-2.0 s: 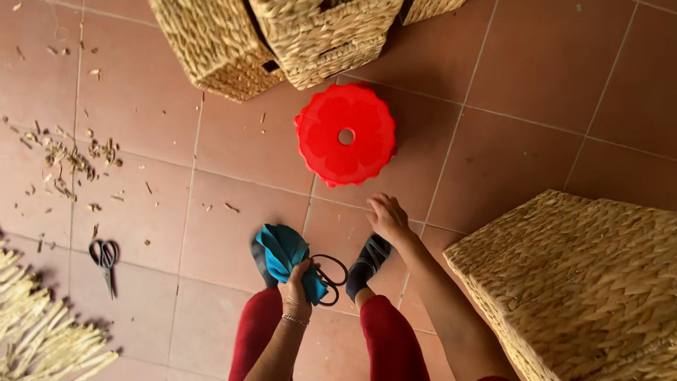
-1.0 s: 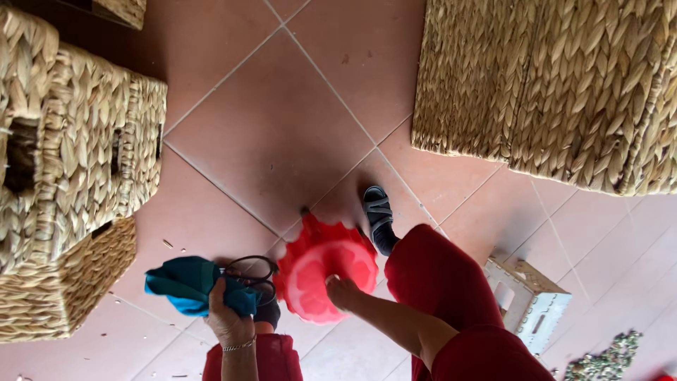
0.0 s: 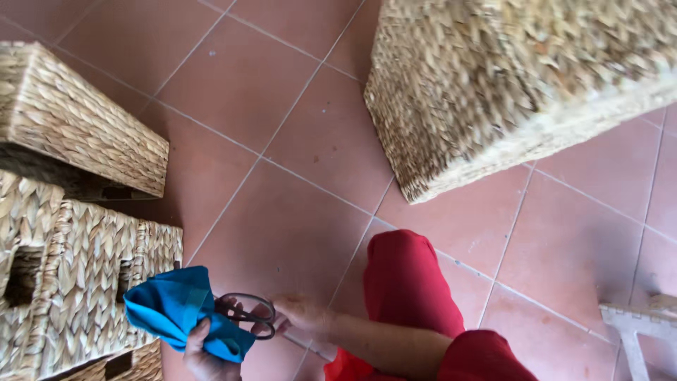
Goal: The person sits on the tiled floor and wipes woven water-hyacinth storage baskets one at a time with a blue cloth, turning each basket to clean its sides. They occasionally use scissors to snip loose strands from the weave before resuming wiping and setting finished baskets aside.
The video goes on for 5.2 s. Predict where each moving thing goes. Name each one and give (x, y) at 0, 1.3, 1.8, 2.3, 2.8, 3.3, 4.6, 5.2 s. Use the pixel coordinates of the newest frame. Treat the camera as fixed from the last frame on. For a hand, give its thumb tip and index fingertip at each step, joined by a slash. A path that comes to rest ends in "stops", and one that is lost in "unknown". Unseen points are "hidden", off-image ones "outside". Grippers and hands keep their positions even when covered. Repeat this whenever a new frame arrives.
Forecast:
blue cloth: (185, 312) (211, 255) (137, 253) (170, 236) (218, 215) (239, 196) (270, 191) (303, 180)
woven water-hyacinth basket: (118, 367) (118, 367) (118, 367) (118, 367) (118, 367) outside outside outside
left hand: (206, 324)/(208, 297) (216, 253)/(217, 242) (138, 265)/(148, 243) (194, 240)/(141, 233) (206, 288)/(187, 267) (102, 326)/(84, 318) outside outside
right hand: (269, 300)/(257, 318) (464, 87)/(481, 91) (422, 157)/(427, 154) (377, 146)/(375, 132) (197, 218)/(191, 202) (226, 204)/(218, 191) (257, 195)/(250, 185) (293, 183)/(287, 172)

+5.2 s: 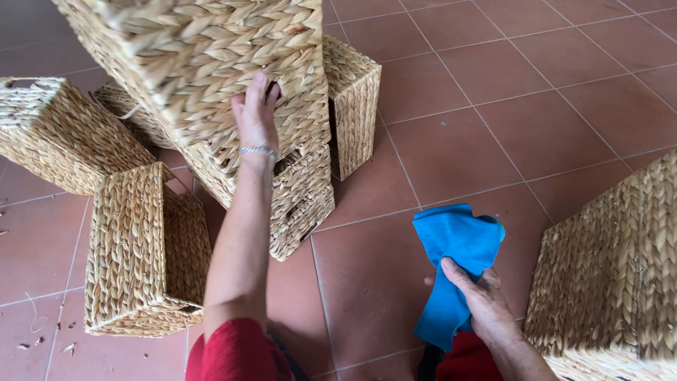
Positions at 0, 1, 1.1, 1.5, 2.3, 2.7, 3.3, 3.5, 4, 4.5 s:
blue cloth: (455, 267) (517, 287) (513, 290) (474, 292) (436, 271) (434, 243) (470, 238) (421, 317) (463, 223) (434, 315)
woven water-hyacinth basket: (206, 64) (461, 257) (453, 269) (457, 282) (457, 253) (446, 264) (438, 304) (440, 294) (435, 304) (445, 287)
left hand: (259, 72)/(249, 87) (446, 210)/(422, 221) (435, 214)/(427, 218) (432, 240)/(435, 231) (398, 246)/(397, 264) (382, 263)/(387, 277) (372, 307)/(376, 316) (367, 297)/(377, 307) (367, 311)/(380, 315) (376, 302)/(386, 310)
right hand: (448, 262)/(445, 250) (502, 277)/(498, 263) (503, 277)/(497, 264) (453, 323)/(471, 284) (456, 293)/(434, 262) (420, 270)/(431, 242) (453, 249)/(457, 224) (413, 356)/(408, 329) (451, 240)/(454, 216) (443, 336)/(430, 312)

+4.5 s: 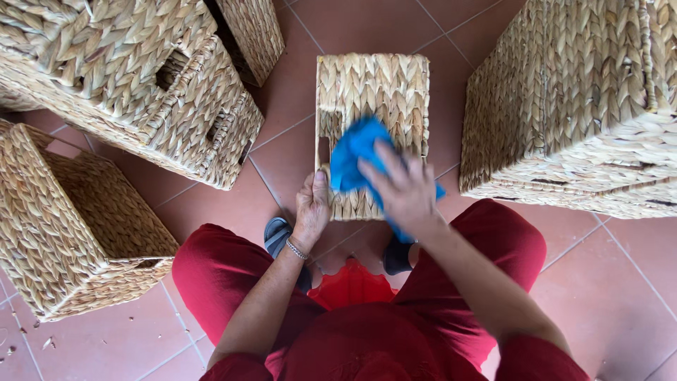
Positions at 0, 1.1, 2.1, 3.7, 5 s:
blue cloth: (367, 161) (405, 99) (361, 176) (347, 150) (384, 117)
woven water-hyacinth basket: (372, 135) (356, 180) (363, 159) (371, 163) (366, 166)
left hand: (320, 176)/(332, 181) (302, 209)/(309, 205) (294, 200)/(297, 202) (300, 204)/(309, 208) (299, 203)/(308, 207)
right hand: (379, 177)/(363, 159) (408, 97)/(412, 80) (368, 189)/(366, 177) (344, 169)/(340, 159) (384, 122)/(374, 113)

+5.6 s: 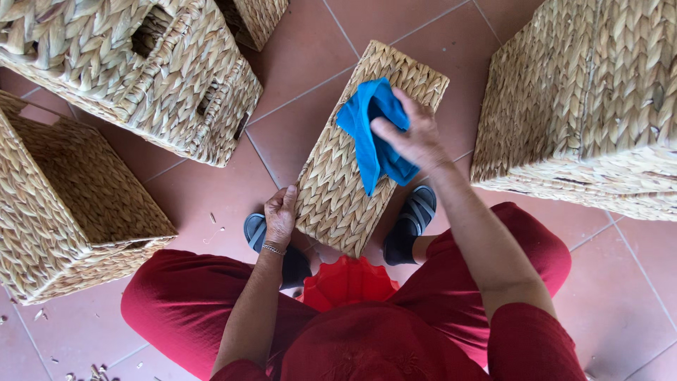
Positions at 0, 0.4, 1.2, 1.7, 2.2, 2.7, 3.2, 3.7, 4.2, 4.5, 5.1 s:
blue cloth: (376, 132) (366, 134) (351, 160) (345, 164) (352, 140) (332, 241) (413, 82) (353, 158) (353, 146) (348, 228) (345, 235)
left hand: (294, 184)/(304, 188) (295, 183)/(303, 186) (298, 182)/(305, 186) (298, 182)/(305, 186) (294, 187)/(299, 188) (291, 193)/(302, 195) (289, 190)/(300, 204) (294, 191)/(306, 199) (294, 187)/(302, 205) (293, 188)/(305, 196) (286, 187)/(295, 202)
right hand: (373, 128)/(399, 91) (351, 161)/(348, 142) (333, 200)/(343, 165) (349, 160)/(360, 147) (339, 149)/(347, 119) (331, 259)/(325, 234) (397, 78)/(423, 56) (349, 162)/(346, 146) (356, 156)/(346, 140) (361, 242)/(334, 235) (341, 255)/(331, 237)

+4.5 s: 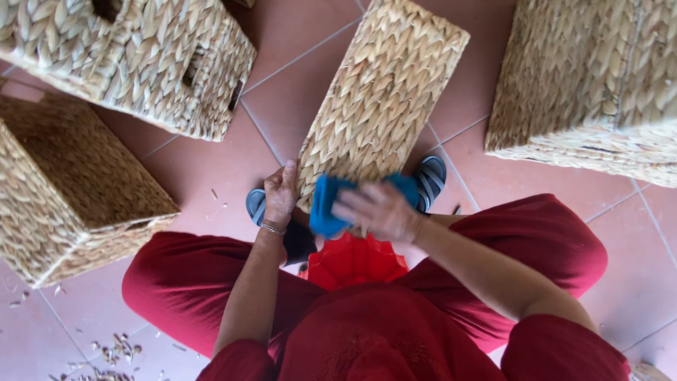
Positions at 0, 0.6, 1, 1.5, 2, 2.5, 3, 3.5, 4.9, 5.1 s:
blue cloth: (349, 203) (346, 211) (426, 80) (439, 101) (452, 135) (484, 118) outside (382, 132) (383, 65) (383, 131)
woven water-hyacinth basket: (379, 111) (368, 115) (364, 126) (362, 136) (402, 42) (391, 86) (396, 85) (396, 72) (389, 58) (399, 57)
left hand: (291, 161)/(305, 169) (284, 160)/(295, 175) (307, 110)/(303, 100) (349, 43)/(340, 58) (329, 103)/(325, 123) (332, 129)/(338, 140) (334, 119)/(345, 115) (332, 106)/(351, 109) (338, 92)/(353, 111) (334, 94)/(353, 118)
right hand: (363, 217)/(335, 211) (343, 231)/(331, 214) (423, 99)/(437, 72) (445, 91)/(456, 83) (467, 130)/(472, 113) (469, 146)/(514, 108) outside (389, 165)/(374, 140) (386, 100)/(371, 68) (398, 156)/(367, 137)

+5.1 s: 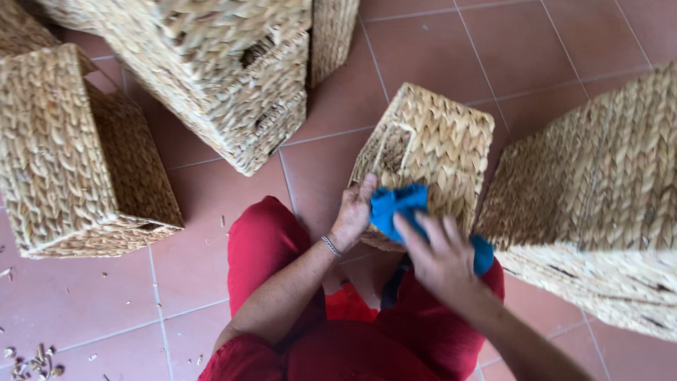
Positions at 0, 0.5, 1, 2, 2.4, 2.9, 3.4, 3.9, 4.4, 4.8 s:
blue cloth: (410, 215) (444, 115) (446, 155) (477, 126) (455, 223) (470, 156) (437, 176) (443, 191) (439, 225) (388, 238)
woven water-hyacinth basket: (425, 167) (417, 177) (424, 179) (417, 187) (408, 186) (385, 200) (352, 205) (364, 186) (392, 175) (389, 182)
left hand: (370, 177)/(377, 199) (362, 189)/(370, 199) (362, 191)/(369, 209) (373, 218)/(377, 211) (364, 206)/(364, 213) (342, 223)/(346, 207) (321, 175)/(320, 178) (299, 160)/(304, 162) (313, 221)/(321, 224) (298, 240)/(304, 228)
right hand: (416, 237)/(400, 216) (431, 133)/(440, 103) (446, 164)/(448, 135) (467, 133)/(487, 105) (439, 243)/(451, 217) (456, 171)/(476, 143) (443, 180)/(449, 173) (453, 195)/(456, 183) (440, 227)/(445, 215) (381, 255)/(380, 231)

